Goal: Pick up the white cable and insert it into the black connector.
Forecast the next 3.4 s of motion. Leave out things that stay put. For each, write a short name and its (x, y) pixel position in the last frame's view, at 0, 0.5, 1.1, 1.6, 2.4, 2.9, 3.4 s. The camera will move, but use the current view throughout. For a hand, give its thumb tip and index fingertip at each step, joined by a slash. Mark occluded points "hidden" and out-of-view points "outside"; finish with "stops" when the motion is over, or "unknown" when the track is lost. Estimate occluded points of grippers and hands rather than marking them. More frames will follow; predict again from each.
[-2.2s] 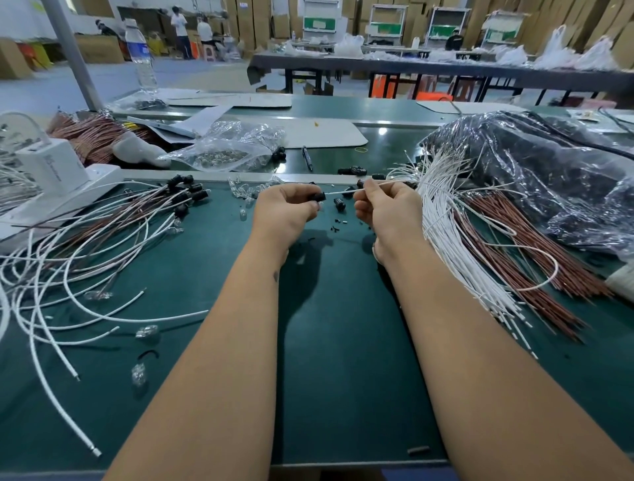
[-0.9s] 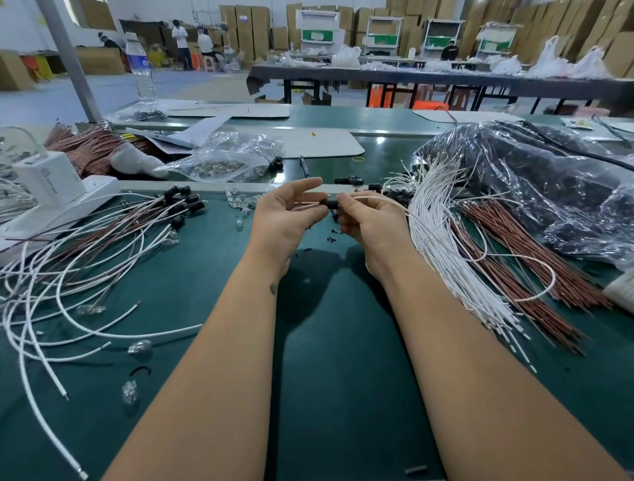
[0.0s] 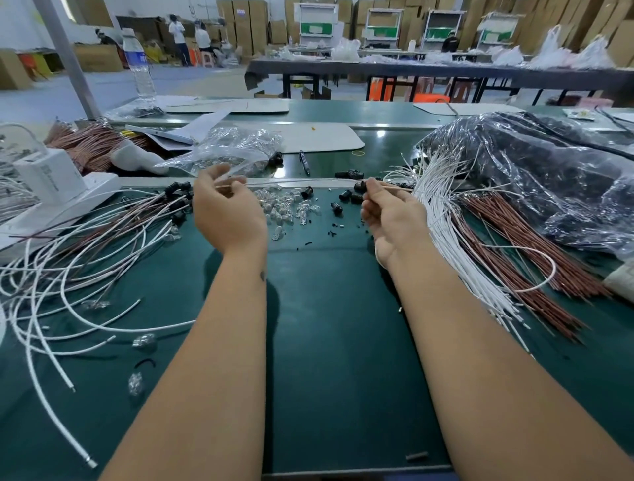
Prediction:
black connector: (361, 186) (337, 190) (329, 200) (318, 190) (301, 194) (316, 199) (321, 198)
white cable: (238, 171) (227, 236) (214, 229) (210, 231) (199, 235) (204, 238) (204, 245)
left hand: (231, 186)/(227, 163) (302, 191)/(319, 179) (308, 201)/(319, 197) (306, 191)/(313, 194) (284, 191)/(289, 191) (300, 196)/(306, 196) (308, 197)/(310, 198)
right hand: (365, 183)/(370, 186) (340, 190)/(343, 191) (329, 200)/(334, 197) (351, 189)/(351, 179) (341, 194)/(341, 207) (342, 197)/(339, 193) (347, 193)/(344, 195)

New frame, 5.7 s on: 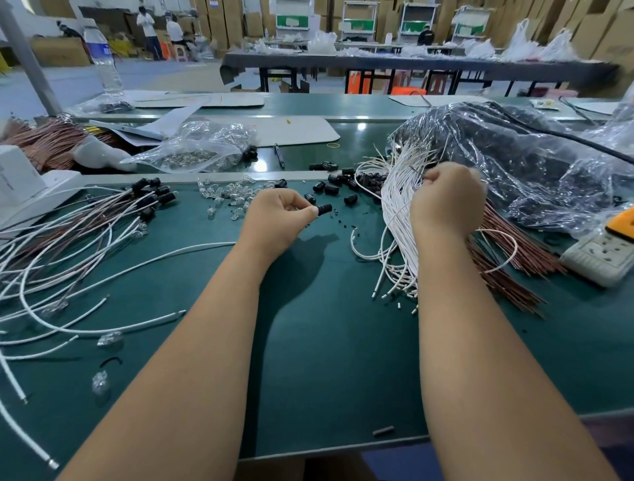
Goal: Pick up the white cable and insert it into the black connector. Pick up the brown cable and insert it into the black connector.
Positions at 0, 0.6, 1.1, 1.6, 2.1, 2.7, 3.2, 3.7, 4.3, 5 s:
black connector: (324, 209) (277, 153) (294, 165) (310, 186) (311, 191) (309, 190) (312, 186) (313, 186) (312, 194) (310, 190)
white cable: (173, 254) (171, 239) (170, 251) (170, 251) (171, 252) (172, 253) (171, 256) (173, 257) (169, 261) (176, 235)
brown cable: (436, 164) (331, 167) (322, 161) (364, 166) (380, 159) (379, 156) (383, 170) (370, 171) (347, 176) (342, 180)
left hand: (316, 206)/(313, 217) (269, 161)/(268, 162) (284, 173)/(288, 177) (300, 190)/(301, 195) (300, 195)/(301, 197) (300, 190)/(300, 196) (300, 188)/(300, 193) (302, 185)/(303, 192) (306, 199)/(310, 189) (299, 191)/(301, 195)
right hand: (440, 186)/(435, 177) (368, 162)/(370, 151) (343, 154)/(328, 155) (361, 168)/(353, 168) (352, 167)/(360, 163) (331, 173)/(339, 169) (343, 164)/(317, 179) (342, 165)/(333, 185) (310, 177)/(313, 187) (308, 180)/(312, 184)

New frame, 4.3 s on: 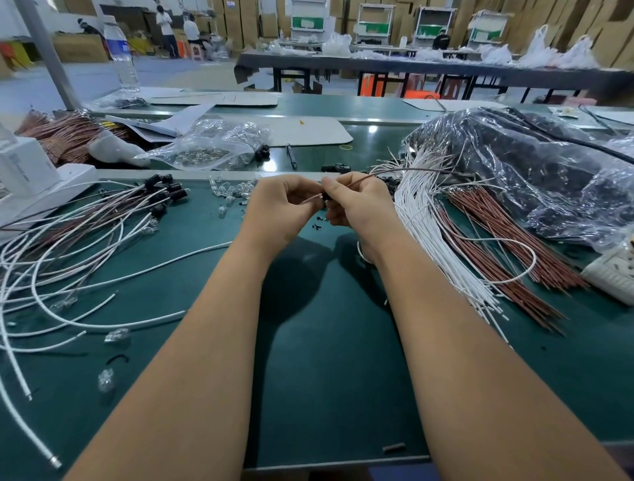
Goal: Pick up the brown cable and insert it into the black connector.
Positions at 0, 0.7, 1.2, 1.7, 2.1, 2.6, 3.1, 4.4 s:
black connector: (325, 195) (322, 192) (314, 185) (315, 188) (322, 189) (324, 191) (318, 189) (291, 179)
white cable: (178, 258) (187, 232) (181, 230) (180, 232) (179, 237) (179, 240) (178, 243) (172, 262)
brown cable: (362, 178) (356, 182) (210, 258) (206, 264) (203, 264) (204, 265) (198, 262) (187, 276)
left hand: (318, 201)/(323, 191) (312, 193)/(313, 196) (299, 187)/(302, 190) (302, 189)/(302, 192) (310, 192)/(307, 203) (313, 193)/(309, 205) (309, 190)/(303, 198) (283, 185)/(286, 192)
right hand: (323, 178)/(326, 188) (321, 182)/(325, 186) (336, 167)/(335, 183) (342, 179)/(341, 183) (337, 181)/(331, 187) (337, 181)/(337, 188) (332, 186)/(328, 200) (294, 221)/(296, 216)

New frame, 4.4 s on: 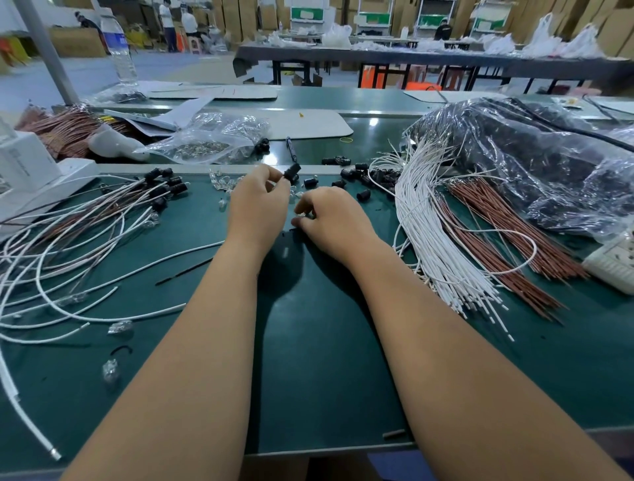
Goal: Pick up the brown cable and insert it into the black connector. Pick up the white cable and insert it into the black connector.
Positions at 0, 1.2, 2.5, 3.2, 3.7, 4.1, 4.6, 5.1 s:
black connector: (291, 172) (313, 187) (315, 195) (313, 184) (373, 164) (309, 162) (166, 188) (173, 176)
white cable: (173, 256) (172, 257) (167, 259) (177, 254) (193, 259) (138, 246) hidden hidden
brown cable: (188, 270) (193, 265) (185, 268) (195, 265) (210, 257) hidden hidden hidden
left hand: (283, 177)/(286, 185) (301, 194)/(308, 202) (304, 197)/(307, 205) (307, 189)/(314, 198) (302, 188)/(301, 203) (250, 144)/(250, 161) (127, 142)/(142, 133) (266, 175)/(255, 183)
right hand: (295, 214)/(296, 209) (333, 178)/(330, 177) (325, 186)/(327, 194) (319, 175)/(323, 180) (391, 156)/(392, 161) (323, 180)/(324, 155) (316, 188)/(311, 171) (359, 184)/(355, 178)

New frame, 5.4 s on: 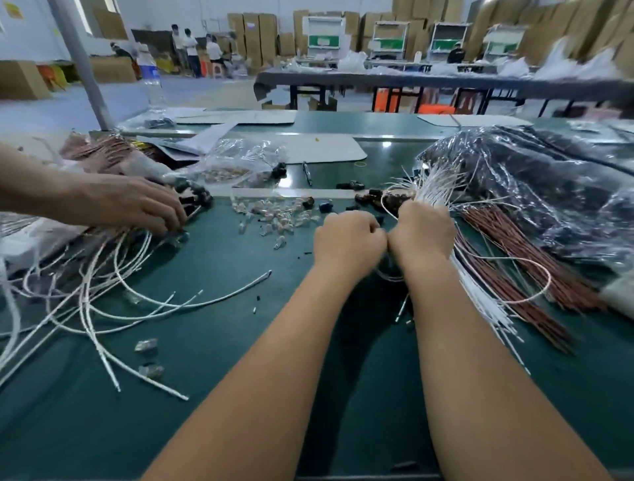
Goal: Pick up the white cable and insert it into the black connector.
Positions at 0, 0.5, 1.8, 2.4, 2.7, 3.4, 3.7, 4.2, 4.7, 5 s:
white cable: hidden (394, 204) (365, 227) (363, 218) (352, 216) (366, 192) (366, 195) (364, 198) stops
black connector: hidden hidden (358, 238) (337, 233) (334, 220) (321, 208) (318, 211) (317, 205) (323, 210) (321, 205)
left hand: (371, 231)/(376, 239) (383, 214)/(393, 213) (352, 228)/(354, 234) (323, 235)/(346, 229) (328, 219)/(331, 217) (321, 219)/(317, 206) (324, 221)/(323, 205) (326, 213)/(320, 200) (333, 220)/(329, 204) (329, 220)/(324, 194)
right hand: (408, 226)/(404, 226) (387, 185)/(387, 181) (367, 210)/(360, 221) (374, 192)/(384, 198) (350, 210)/(346, 220) (374, 185)/(372, 190) (364, 190)/(362, 196) (365, 193)/(363, 196) (341, 204)/(342, 208) (339, 205)/(341, 213)

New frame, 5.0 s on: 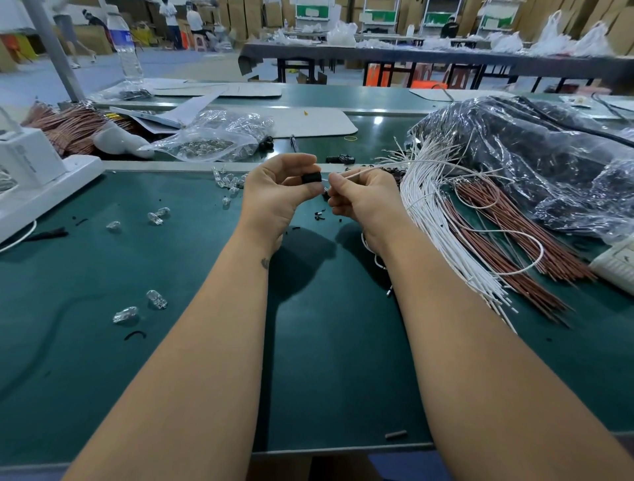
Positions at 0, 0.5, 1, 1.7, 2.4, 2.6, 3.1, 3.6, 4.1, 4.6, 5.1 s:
white cable: (357, 174) (361, 175) (362, 171) (359, 172) (356, 175) (350, 173) (334, 177) (276, 186) (167, 269) (150, 288) (145, 295)
black connector: (311, 178) (318, 184) (317, 184) (325, 181) (330, 180) (331, 180) (341, 175) (351, 170) (319, 183) (317, 171) (309, 173)
left hand: (320, 194)/(314, 166) (330, 194)/(321, 173) (316, 171)/(317, 185) (327, 194)/(331, 179) (325, 190)/(323, 170) (304, 183)/(304, 173) (305, 187)/(322, 170) (239, 206)/(243, 208) (308, 185)/(317, 192) (308, 172)/(313, 172) (299, 173)/(302, 183)
right hand: (330, 178)/(333, 186) (336, 178)/(336, 185) (331, 174)/(334, 177) (333, 172)/(332, 178) (325, 177)/(321, 183) (331, 172)/(332, 176) (315, 184)/(314, 183) (353, 164)/(353, 166) (322, 179)/(324, 181) (345, 165)/(339, 167) (347, 171)/(346, 164)

